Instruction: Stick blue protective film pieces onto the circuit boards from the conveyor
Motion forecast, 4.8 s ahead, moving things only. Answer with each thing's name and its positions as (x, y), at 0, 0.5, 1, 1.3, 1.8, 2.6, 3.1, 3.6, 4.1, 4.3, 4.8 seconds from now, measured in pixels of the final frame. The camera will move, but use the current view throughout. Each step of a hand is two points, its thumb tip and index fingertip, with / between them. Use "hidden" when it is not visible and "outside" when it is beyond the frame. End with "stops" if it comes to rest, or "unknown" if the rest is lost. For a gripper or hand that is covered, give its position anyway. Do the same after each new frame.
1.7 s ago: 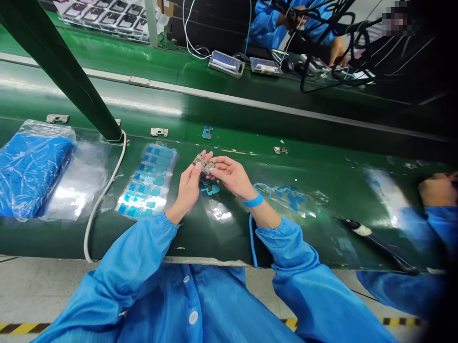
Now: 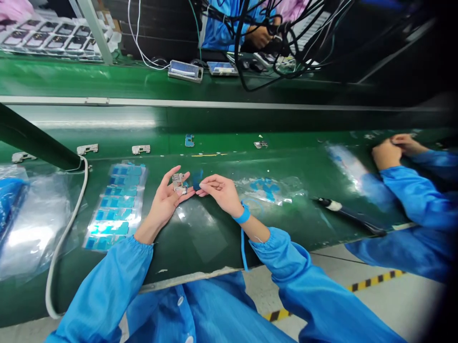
small circuit board with metal shields: (179, 184) (181, 185) (179, 190) (180, 190) (184, 187) (187, 194) stops
blue protective film piece: (197, 187) (195, 188) (190, 189) (191, 190) (203, 176) (197, 185) (197, 183) (190, 191) stops
left hand: (188, 189)/(179, 168) (188, 189)/(180, 171) (191, 186)/(187, 188) (194, 188)/(187, 189) (184, 187)/(186, 173) (195, 190)/(190, 189) (191, 188)/(189, 175) (189, 186)/(190, 177) (184, 182)/(192, 180) stops
right hand: (199, 186)/(202, 186) (196, 189)/(201, 188) (191, 191)/(195, 192) (194, 189)/(196, 193) (203, 182)/(207, 183) (196, 194)/(200, 193) (199, 189)/(205, 192) (194, 196)/(200, 199) stops

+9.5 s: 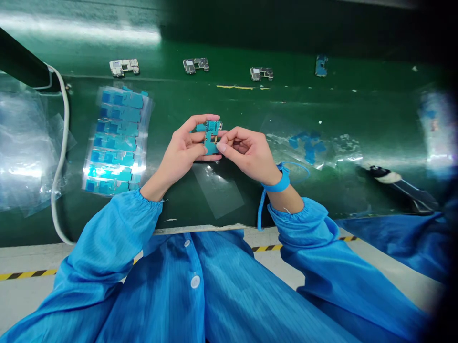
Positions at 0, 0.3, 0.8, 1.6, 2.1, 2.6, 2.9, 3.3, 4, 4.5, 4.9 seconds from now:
small circuit board with metal shields: (212, 137) (213, 137) (214, 133) (206, 130) (209, 136) (212, 138) (211, 138) (213, 139) (213, 141) (216, 143) (219, 142)
blue protective film piece: (211, 137) (213, 137) (213, 133) (205, 130) (208, 134) (212, 137) (211, 136) (213, 138) (213, 139) (216, 142) (219, 141)
left hand: (212, 152)/(218, 120) (212, 151)/(217, 119) (217, 149)/(215, 115) (218, 133)/(208, 113) (227, 143)/(220, 122) (225, 145)/(225, 118) (223, 143)/(223, 116) (226, 148)/(224, 117) (224, 144)/(228, 117) (219, 137)/(227, 119) (220, 140)/(226, 117)
right hand: (214, 147)/(222, 150) (215, 147)/(222, 150) (224, 140)/(224, 145) (224, 138)/(225, 143) (224, 138)/(225, 142) (226, 138)/(226, 142) (222, 143)/(224, 142) (224, 141)/(225, 142) (222, 141)/(225, 144) (231, 135)/(227, 146) (229, 136)/(227, 145)

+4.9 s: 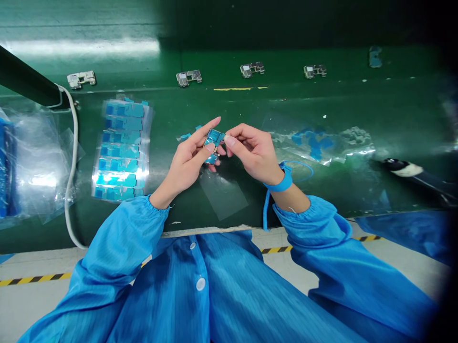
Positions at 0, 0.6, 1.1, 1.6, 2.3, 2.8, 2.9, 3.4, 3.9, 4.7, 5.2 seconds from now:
small circuit board with metal shields: (213, 147) (219, 148) (219, 147) (218, 145) (203, 139) (254, 55) stops
small circuit board with metal shields: (189, 77) (189, 77) (189, 77) (189, 77) (189, 77) (189, 77) (211, 62) hidden hidden (135, 136) hidden
blue protective film piece: (213, 146) (218, 148) (219, 147) (217, 145) (203, 139) (254, 55) stops
blue protective film piece: hidden hidden hidden hidden hidden (199, 146) (199, 146) (199, 146) (199, 146) (202, 137) (205, 131)
clear plastic backing sheet: (222, 188) (222, 188) (222, 188) (222, 188) (222, 188) (222, 188) (222, 188) (222, 188) (222, 188) (222, 188) (212, 180)
left hand: (217, 143)/(223, 121) (217, 156)/(227, 123) (226, 155)/(226, 121) (226, 146)/(226, 126) (207, 129)/(207, 120) (159, 110)/(154, 101) (163, 113)/(160, 105) (180, 119)/(177, 104) (161, 108)/(175, 103) (178, 119)/(188, 119) (209, 132)/(201, 125)
right hand: (226, 139)/(226, 148) (216, 149)/(227, 146) (224, 143)/(228, 145) (225, 141)/(227, 145) (219, 142)/(220, 146) (196, 73)/(205, 72) (214, 84)/(217, 69) (195, 52)/(204, 49) (200, 143)/(193, 130) unknown

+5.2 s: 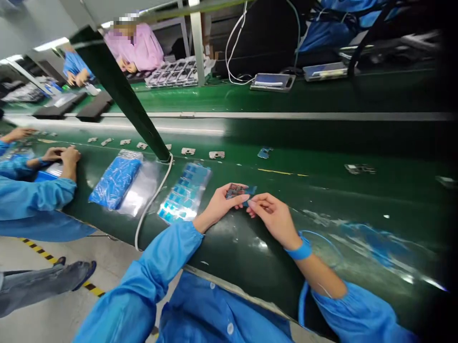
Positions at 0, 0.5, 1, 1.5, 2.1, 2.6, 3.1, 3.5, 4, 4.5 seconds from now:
small circuit board with metal shields: (235, 194) (234, 194) (239, 194) (258, 198) (247, 195) (249, 201) (249, 205) stops
blue protective film piece: (248, 195) (248, 199) (262, 192) (274, 187) (266, 192) (252, 201) stops
clear plastic backing sheet: (247, 232) (255, 238) stops
left hand: (251, 197)/(246, 190) (254, 201)/(247, 195) (243, 191)/(245, 181) (251, 197)/(251, 181) (247, 192)/(254, 188) (247, 192)/(250, 187) (245, 190)/(255, 190) (245, 190)/(256, 191) (248, 191)/(257, 191) (249, 192)/(257, 192)
right hand: (247, 202)/(251, 203) (250, 204)/(255, 209) (263, 197)/(267, 202) (278, 193)/(280, 198) (263, 201)/(270, 205) (252, 210)/(259, 212) (251, 210)/(258, 214) stops

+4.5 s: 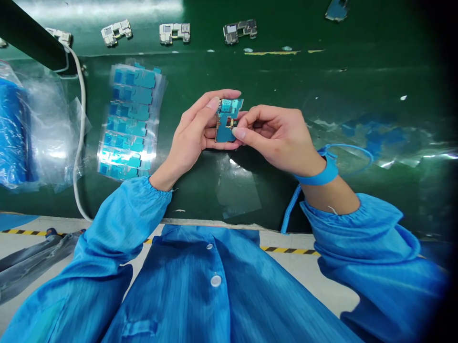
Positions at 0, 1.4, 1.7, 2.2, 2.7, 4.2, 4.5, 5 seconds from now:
left hand: (225, 95)/(239, 95) (224, 96)/(240, 98) (222, 96)/(241, 97) (222, 97)/(239, 98) (224, 97)/(240, 98) (228, 133)/(238, 96) (234, 119)/(240, 97) (236, 116)/(239, 97)

